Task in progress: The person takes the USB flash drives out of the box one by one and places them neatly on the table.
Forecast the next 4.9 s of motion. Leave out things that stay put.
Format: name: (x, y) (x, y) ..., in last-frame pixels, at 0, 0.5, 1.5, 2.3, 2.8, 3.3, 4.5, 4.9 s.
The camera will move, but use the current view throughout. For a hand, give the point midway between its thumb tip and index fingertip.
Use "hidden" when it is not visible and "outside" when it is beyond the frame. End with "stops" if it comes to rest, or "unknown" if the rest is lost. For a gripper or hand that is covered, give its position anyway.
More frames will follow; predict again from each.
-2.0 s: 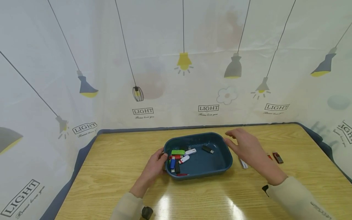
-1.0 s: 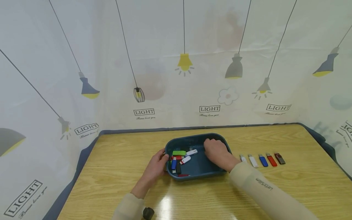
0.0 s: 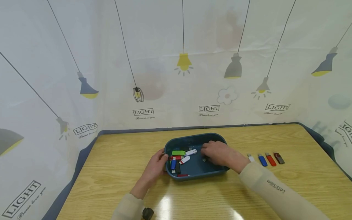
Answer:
black USB flash drive: (206, 159) (206, 158) (207, 154) (226, 148) (246, 147) (263, 145) (287, 155) (288, 157)
right hand: (204, 155) (203, 156) (205, 153) (222, 148) (240, 147) (256, 146) (280, 149) (280, 151)

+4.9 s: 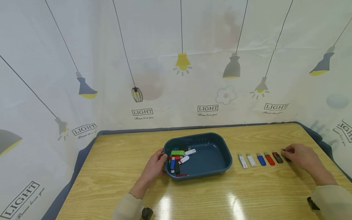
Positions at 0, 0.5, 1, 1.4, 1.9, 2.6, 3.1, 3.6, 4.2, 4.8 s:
white and purple USB flash drive: (190, 152) (190, 152) (190, 152) (190, 152) (190, 152) (190, 152) (188, 153) (188, 153) (189, 153) (203, 145)
right hand: (279, 150) (279, 151) (278, 151) (275, 145) (225, 138) (189, 150) (187, 152) (187, 152) (189, 151) (201, 145)

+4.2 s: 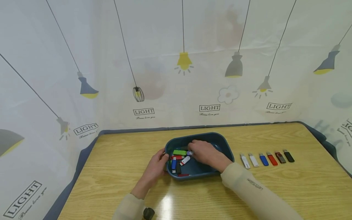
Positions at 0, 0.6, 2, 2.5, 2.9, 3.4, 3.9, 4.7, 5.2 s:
white and purple USB flash drive: (190, 153) (204, 145) (252, 176) (252, 177) (252, 181) stops
right hand: (190, 150) (203, 145) (248, 174) (247, 175) (244, 165) (205, 153) (185, 158) (181, 161) (182, 162)

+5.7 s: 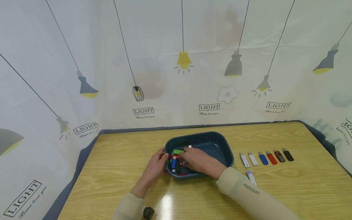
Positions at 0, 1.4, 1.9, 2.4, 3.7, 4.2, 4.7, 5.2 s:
white and red USB flash drive: (183, 161) (230, 155) (247, 159) (259, 169) (260, 174) (261, 174) (262, 178) (262, 178)
right hand: (182, 161) (222, 153) (241, 159) (253, 167) (255, 173) (255, 173) (246, 158) (193, 153)

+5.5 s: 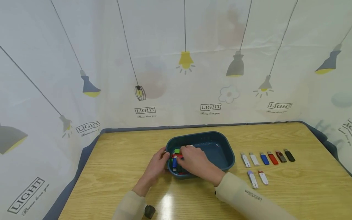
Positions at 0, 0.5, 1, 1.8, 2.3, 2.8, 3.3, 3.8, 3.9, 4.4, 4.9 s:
blue USB flash drive: (175, 163) (175, 158) (180, 156) (190, 153) (213, 149) (244, 151) (264, 161) (274, 171) stops
right hand: (180, 156) (176, 158) (179, 159) (188, 152) (210, 147) (239, 149) (259, 159) (267, 169) stops

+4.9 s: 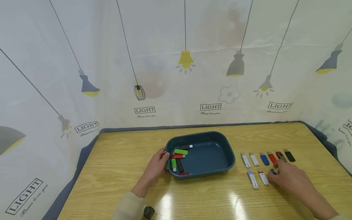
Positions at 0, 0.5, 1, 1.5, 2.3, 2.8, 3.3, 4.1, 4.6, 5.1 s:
red USB flash drive: (185, 174) (185, 174) (185, 174) (183, 173) (193, 162) (196, 161) (198, 158) (200, 154) (211, 147) (238, 147)
right hand: (266, 168) (223, 152) (201, 166) (188, 170) (195, 160) (198, 154) (197, 156) (200, 155) (208, 148) (232, 148)

